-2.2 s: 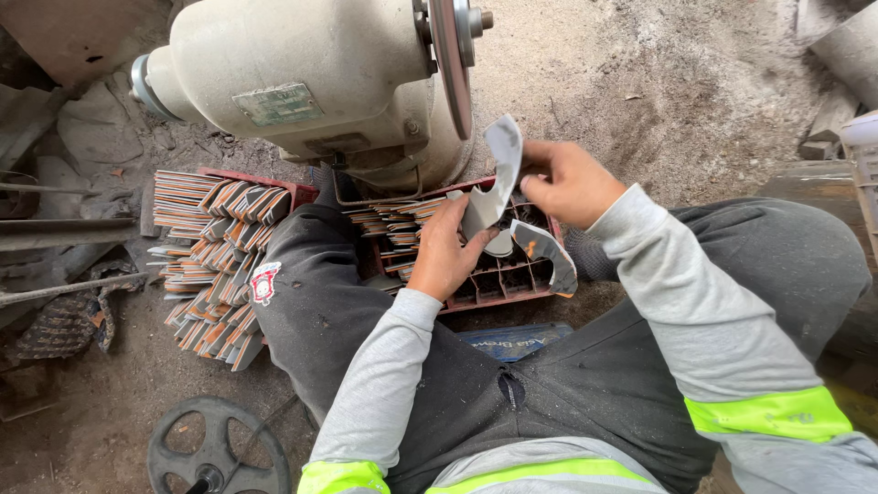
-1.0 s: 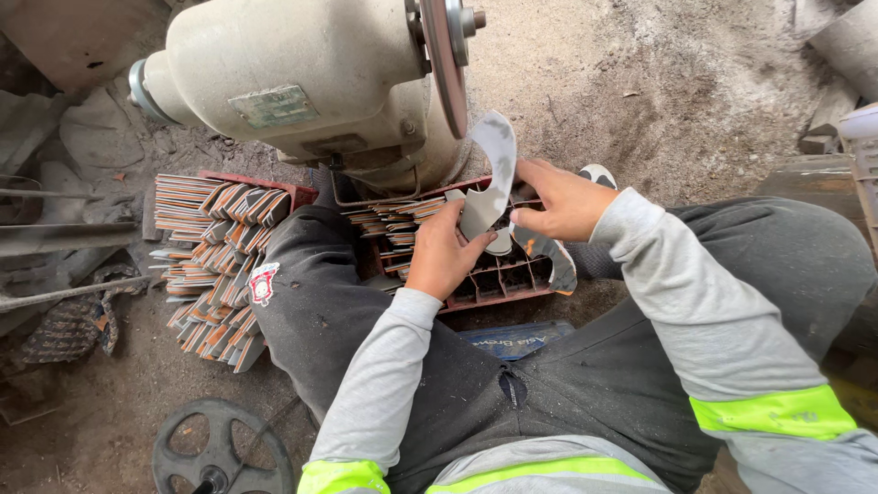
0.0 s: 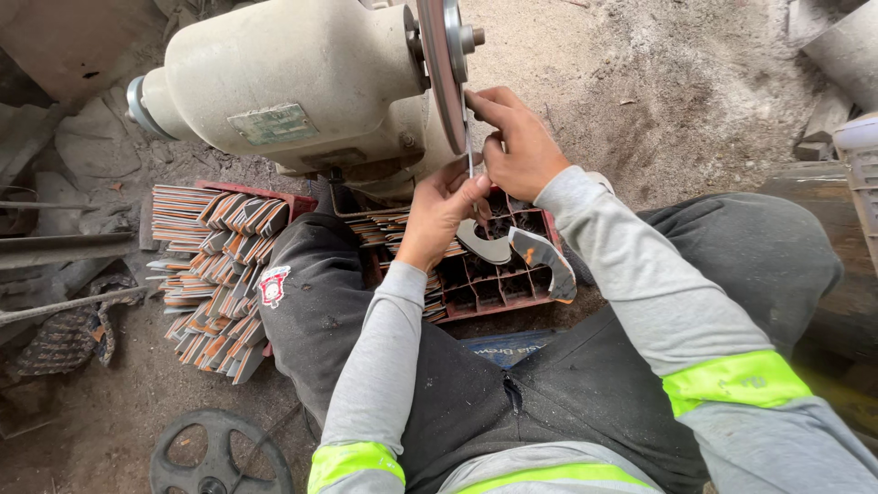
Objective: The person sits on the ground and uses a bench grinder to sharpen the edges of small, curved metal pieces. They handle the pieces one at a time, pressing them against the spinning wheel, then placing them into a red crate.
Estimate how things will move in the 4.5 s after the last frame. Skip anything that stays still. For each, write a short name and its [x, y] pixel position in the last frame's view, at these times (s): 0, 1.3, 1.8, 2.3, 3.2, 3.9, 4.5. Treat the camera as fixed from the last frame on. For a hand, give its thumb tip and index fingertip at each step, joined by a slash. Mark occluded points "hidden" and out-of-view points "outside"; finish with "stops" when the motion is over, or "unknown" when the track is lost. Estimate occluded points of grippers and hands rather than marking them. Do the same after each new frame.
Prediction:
curved metal blade: [469, 148] [475, 166] [478, 185] [476, 183] [473, 165] [512, 153] [471, 136]
left hand: [485, 179]/[485, 158] [492, 214]/[496, 186] [504, 252]/[465, 198] [497, 242]/[496, 205] [493, 218]/[494, 187] [534, 233]/[494, 187] [483, 171]/[489, 158]
right hand: [497, 138]/[466, 91] [497, 167]/[470, 121] [526, 193]/[496, 174] [505, 186]/[476, 153] [504, 170]/[472, 134] [514, 178]/[530, 163] [488, 141]/[472, 84]

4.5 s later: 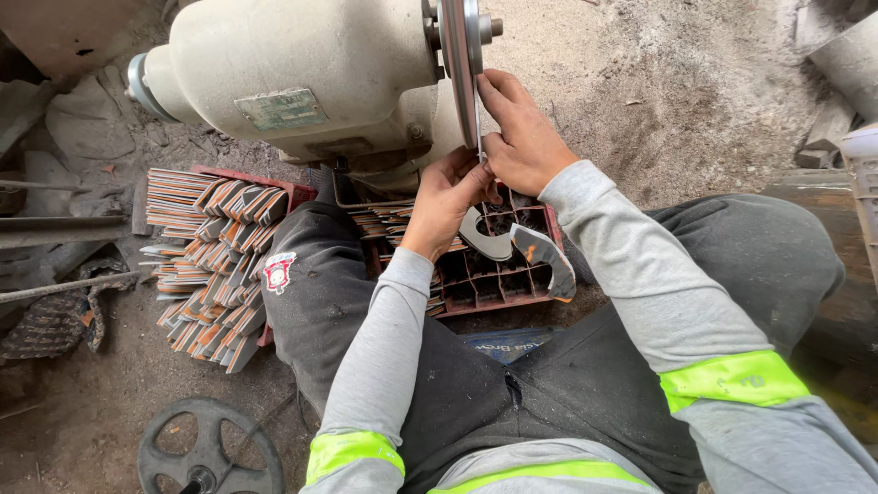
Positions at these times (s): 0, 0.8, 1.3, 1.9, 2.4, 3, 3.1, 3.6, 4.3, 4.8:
curved metal blade: [479, 130] [505, 235] hidden hidden hidden hidden hidden hidden hidden hidden
bunch of curved metal blades with orange marks: [550, 255] [550, 255] [529, 256] [509, 208] [489, 230] [452, 211] [446, 214] [472, 217] [341, 228] [261, 235]
left hand: [490, 166]/[496, 153] [488, 241]/[495, 236] [490, 246]/[479, 224] [501, 213]/[470, 184] [475, 199]/[481, 186] [430, 183]/[437, 168] [426, 182]/[431, 164] [468, 194]/[463, 182] [341, 237]/[329, 228] [259, 259]/[248, 262]
right hand: [496, 136]/[483, 77] [526, 234]/[519, 222] [532, 279]/[560, 227] [525, 228]/[530, 208] [501, 246]/[507, 215] [478, 234]/[463, 196] [479, 237]/[458, 198] [492, 233]/[496, 223] [513, 246]/[513, 217] [502, 241]/[505, 214]

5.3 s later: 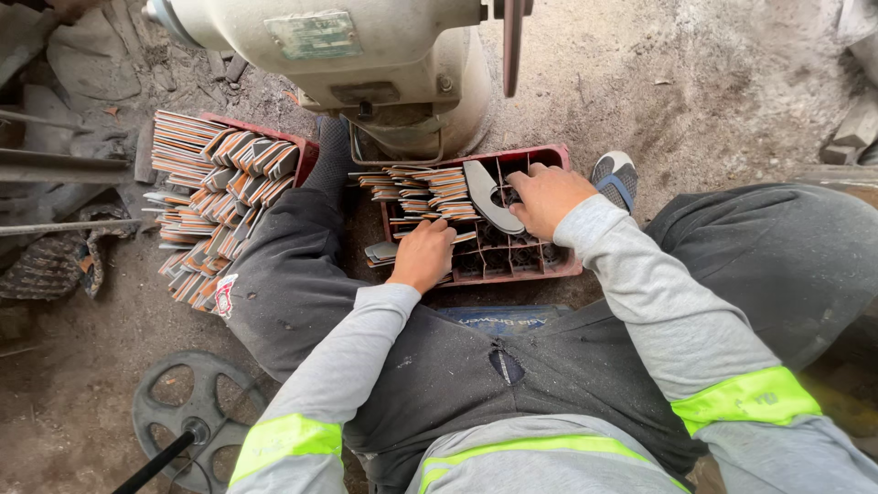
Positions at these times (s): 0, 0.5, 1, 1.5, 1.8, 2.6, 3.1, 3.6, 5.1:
bunch of curved metal blades with orange marks: [446, 239] [459, 239] [463, 243] [537, 177] [564, 159] [556, 128] [564, 130] stops
light gray curved metal blade: [484, 200] [484, 200] [484, 200] [484, 200] [484, 200] [484, 200] [484, 200] [488, 176] [535, 155]
left hand: [452, 242]/[450, 240] [456, 244]/[450, 238] [472, 260]/[463, 252] [487, 206]/[502, 183] [522, 181]/[533, 167] [461, 252]/[451, 224] [465, 234]/[452, 210] [465, 224]/[452, 201] [508, 221]/[496, 181]
right hand: [513, 210]/[519, 186] [508, 206]/[514, 183] [508, 204]/[517, 184] [612, 131]/[630, 103] [553, 191]/[549, 182] [536, 153]/[562, 155] [508, 172]/[528, 164] [479, 193]/[493, 165] [549, 170]/[523, 138]

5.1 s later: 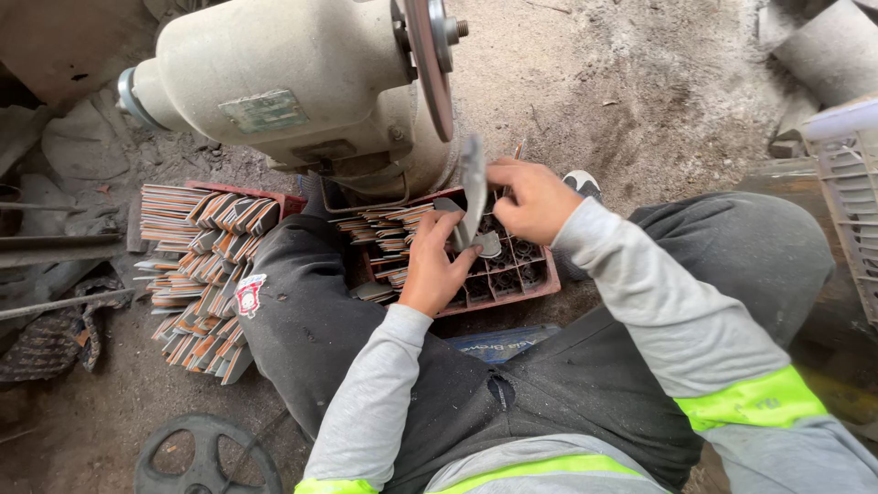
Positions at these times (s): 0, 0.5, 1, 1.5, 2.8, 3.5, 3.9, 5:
light gray curved metal blade: [473, 189] [455, 138] [465, 180] [455, 134] [453, 127] [492, 197] [479, 161] [460, 156]
left hand: [478, 249]/[461, 213] [471, 180]/[468, 154] [492, 247]/[483, 210] [471, 181]/[466, 155] [469, 170]/[467, 151] [529, 269]/[507, 227] [493, 223]/[472, 179] [482, 214]/[472, 178]
right hand: [504, 198]/[477, 172] [475, 141]/[454, 89] [492, 202]/[463, 165] [478, 143]/[453, 87] [474, 141]/[453, 86] [514, 212]/[507, 185] [493, 154]/[486, 127] [489, 168]/[467, 134]

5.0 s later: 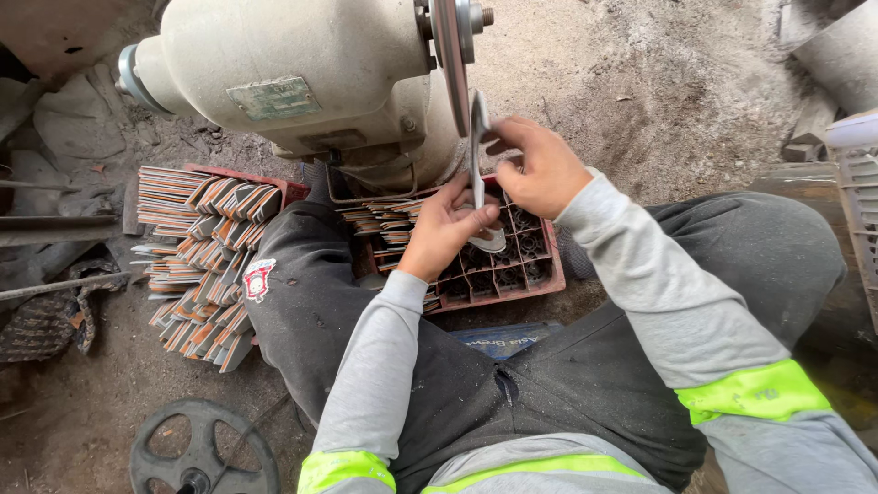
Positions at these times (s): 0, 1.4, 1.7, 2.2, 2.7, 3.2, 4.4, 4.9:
light gray curved metal blade: [476, 151] [466, 165] [476, 170] [474, 150] [479, 170] [528, 188] [538, 247] [538, 247]
dark gray curved metal blade: [487, 242] [487, 242] [487, 242] [487, 242] [487, 242] [487, 242] [463, 206] [507, 163]
left hand: [493, 211]/[483, 172] [468, 221]/[439, 171] [461, 222]/[441, 166] [485, 186]/[489, 158] [471, 224]/[448, 169] [451, 200]/[426, 156] [467, 212]/[454, 173] [503, 221]/[508, 192]
right hand: [503, 163]/[481, 128] [530, 180]/[498, 156] [545, 173]/[508, 144] [496, 149]/[468, 95] [535, 126]/[508, 147] [543, 206]/[535, 199] [499, 193]/[482, 182] [513, 148]/[510, 102]

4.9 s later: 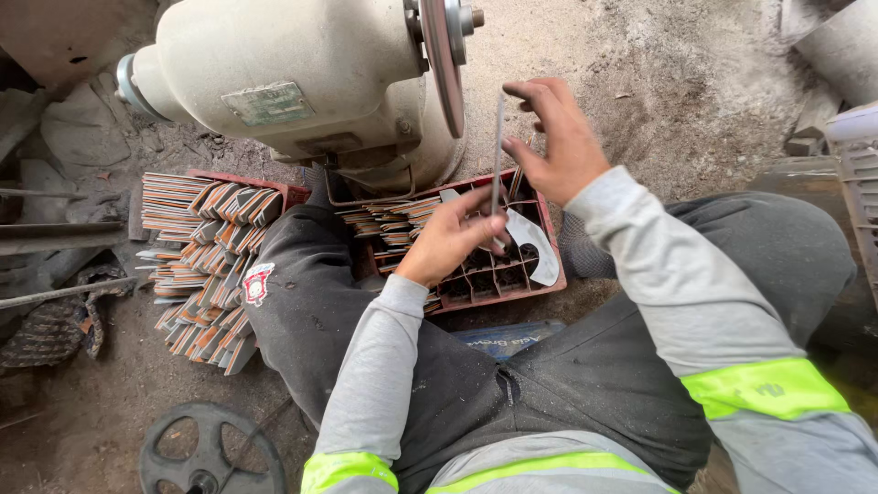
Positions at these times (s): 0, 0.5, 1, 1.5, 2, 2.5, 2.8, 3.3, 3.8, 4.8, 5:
dark gray curved metal blade: [498, 162] [470, 147] [471, 146] [473, 166] [467, 127] [471, 166] [508, 186] [498, 166] [467, 126] [469, 154] [469, 155]
left hand: [501, 221]/[506, 192] [486, 201]/[489, 178] [486, 205]/[480, 170] [493, 225]/[486, 186] [476, 169]/[482, 151] [485, 219]/[488, 188] [537, 260]/[506, 243] [500, 239]/[477, 172] [491, 181]/[491, 156] [499, 210]/[497, 178] [499, 220]/[494, 180]
right hand: [509, 147]/[505, 102] [490, 149]/[467, 98] [502, 154]/[476, 110] [505, 168]/[478, 127] [490, 133]/[466, 73] [502, 175]/[473, 122] [517, 212]/[511, 169] [508, 123]/[505, 115] [492, 121]/[464, 76] [495, 144]/[469, 105] [499, 153]/[469, 112]

